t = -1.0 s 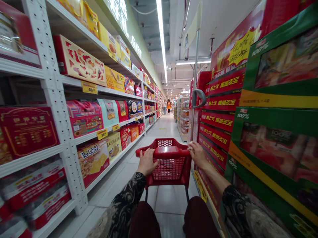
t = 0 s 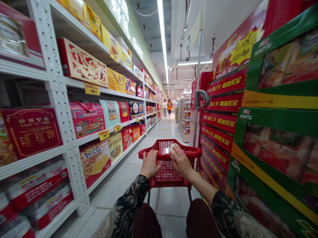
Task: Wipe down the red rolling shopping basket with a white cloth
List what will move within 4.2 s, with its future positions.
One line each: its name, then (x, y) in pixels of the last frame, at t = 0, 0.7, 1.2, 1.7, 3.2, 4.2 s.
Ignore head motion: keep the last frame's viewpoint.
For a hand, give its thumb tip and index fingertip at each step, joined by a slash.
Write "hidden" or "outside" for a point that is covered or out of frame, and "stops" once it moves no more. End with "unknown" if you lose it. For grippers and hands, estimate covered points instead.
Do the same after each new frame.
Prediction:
white cloth: (173, 149) (172, 152) (162, 155) (157, 149) (173, 151) (145, 152)
left hand: (159, 164)/(159, 152) (154, 163)/(154, 152) (153, 165)/(153, 153) (152, 165)/(153, 153) (174, 158)/(175, 149) (142, 155)/(145, 148)
right hand: (176, 158)/(170, 151) (175, 152)/(172, 146) (166, 156)/(162, 149) (155, 159)/(153, 153) (183, 159)/(179, 145) (187, 160)/(181, 147)

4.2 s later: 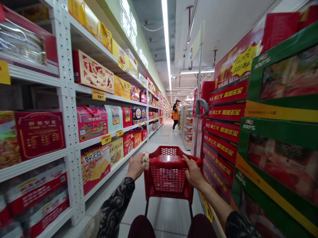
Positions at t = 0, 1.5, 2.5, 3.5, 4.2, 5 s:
white cloth: (146, 159) (191, 161) (189, 162) (175, 164) (180, 162) (180, 165)
left hand: (143, 162)/(146, 155) (165, 171)/(162, 157) (165, 174)/(164, 159) (163, 175)/(163, 161) (157, 174)/(157, 161) (163, 172)/(162, 167)
right hand: (188, 170)/(182, 155) (193, 160)/(189, 155) (191, 161)/(190, 156) (179, 167)/(177, 159) (183, 163)/(181, 156) (184, 167)/(180, 159)

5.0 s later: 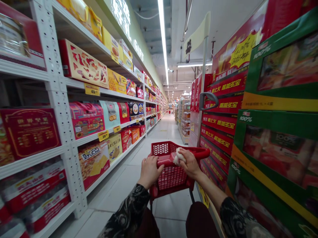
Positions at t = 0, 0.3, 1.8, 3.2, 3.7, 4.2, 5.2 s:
white cloth: (178, 157) (182, 153) (188, 162) (194, 159) (191, 160) (181, 161) (177, 165)
left hand: (162, 165)/(161, 160) (170, 167)/(167, 163) (185, 174)/(181, 160) (172, 182)/(169, 165) (165, 180)/(164, 166) (164, 178)/(163, 165) (174, 166)/(174, 159)
right hand: (182, 160)/(178, 152) (184, 153)/(181, 148) (191, 164)/(187, 157) (196, 160)/(193, 154) (194, 160)/(191, 154) (184, 164)/(180, 158) (183, 166)/(179, 157)

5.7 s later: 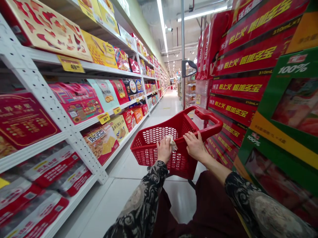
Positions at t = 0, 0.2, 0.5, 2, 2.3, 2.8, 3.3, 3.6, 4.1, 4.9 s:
white cloth: (172, 143) (163, 145) (142, 148) (189, 140) (183, 141) (180, 142) (176, 142) (170, 143) (150, 146) (147, 147)
left hand: (168, 146)/(169, 139) (161, 147)/(161, 140) (142, 149)/(142, 144) (186, 144)/(187, 136) (181, 145)/(183, 136) (176, 144)/(179, 137) (172, 145)/(175, 138) (167, 146)/(169, 139) (149, 148)/(150, 142) (145, 150)/(147, 144)
right hand: (188, 144)/(183, 136) (189, 145)/(183, 137) (190, 146)/(184, 138) (201, 142)/(196, 133) (202, 142)/(196, 133) (203, 141)/(196, 132) (205, 139)/(197, 132) (205, 136)/(197, 130) (204, 137)/(197, 130) (197, 138)/(193, 130)

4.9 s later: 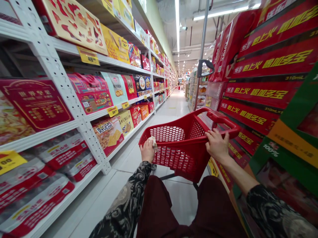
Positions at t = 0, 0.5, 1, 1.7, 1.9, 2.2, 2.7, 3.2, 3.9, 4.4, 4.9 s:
red rolling shopping basket: (180, 145) (180, 144) (180, 145) (180, 143) (178, 144) (177, 143) (176, 145) (177, 143) (181, 144) (181, 140) (180, 136)
white cloth: (154, 143) (161, 144) (173, 145) (179, 143) (181, 140) (183, 139) (203, 135) (209, 134) (195, 138) (196, 135) (195, 132)
left hand: (152, 147)/(153, 140) (158, 146)/(160, 140) (170, 148)/(173, 140) (175, 147)/(176, 137) (180, 151)/(179, 135) (173, 150)/(174, 136) (173, 152)/(173, 140) (172, 152)/(171, 139) (176, 153)/(174, 139) (173, 148)/(171, 136) (162, 151)/(161, 139)
right hand: (207, 140)/(203, 132) (198, 144)/(193, 137) (197, 144)/(192, 137) (191, 144)/(187, 135) (182, 147)/(179, 136) (187, 140)/(182, 134) (205, 139)/(203, 132) (209, 135)/(206, 129) (198, 140)/(193, 134) (198, 135)/(195, 130) (197, 133)/(193, 127)

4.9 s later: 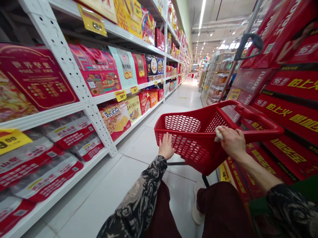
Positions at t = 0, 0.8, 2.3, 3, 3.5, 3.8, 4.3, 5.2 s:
red rolling shopping basket: (197, 136) (198, 136) (201, 135) (200, 136) (200, 136) (202, 137) (204, 137) (200, 139)
white cloth: (218, 134) hidden hidden (188, 135) (192, 142) (199, 143) (208, 149) (232, 134)
left hand: (172, 149)/(172, 135) (158, 158)/(159, 144) (166, 155)/(166, 141) (179, 155)/(179, 140) (184, 156)/(186, 141) (192, 155)/(192, 141) (211, 151)/(214, 153) (204, 160)/(206, 145)
right hand: (221, 136)/(217, 128) (161, 139)/(156, 138) (176, 147)/(171, 142) (190, 145)/(186, 138) (196, 151)/(190, 145) (202, 149)/(197, 141) (207, 159)/(207, 146) (231, 143)/(229, 132)

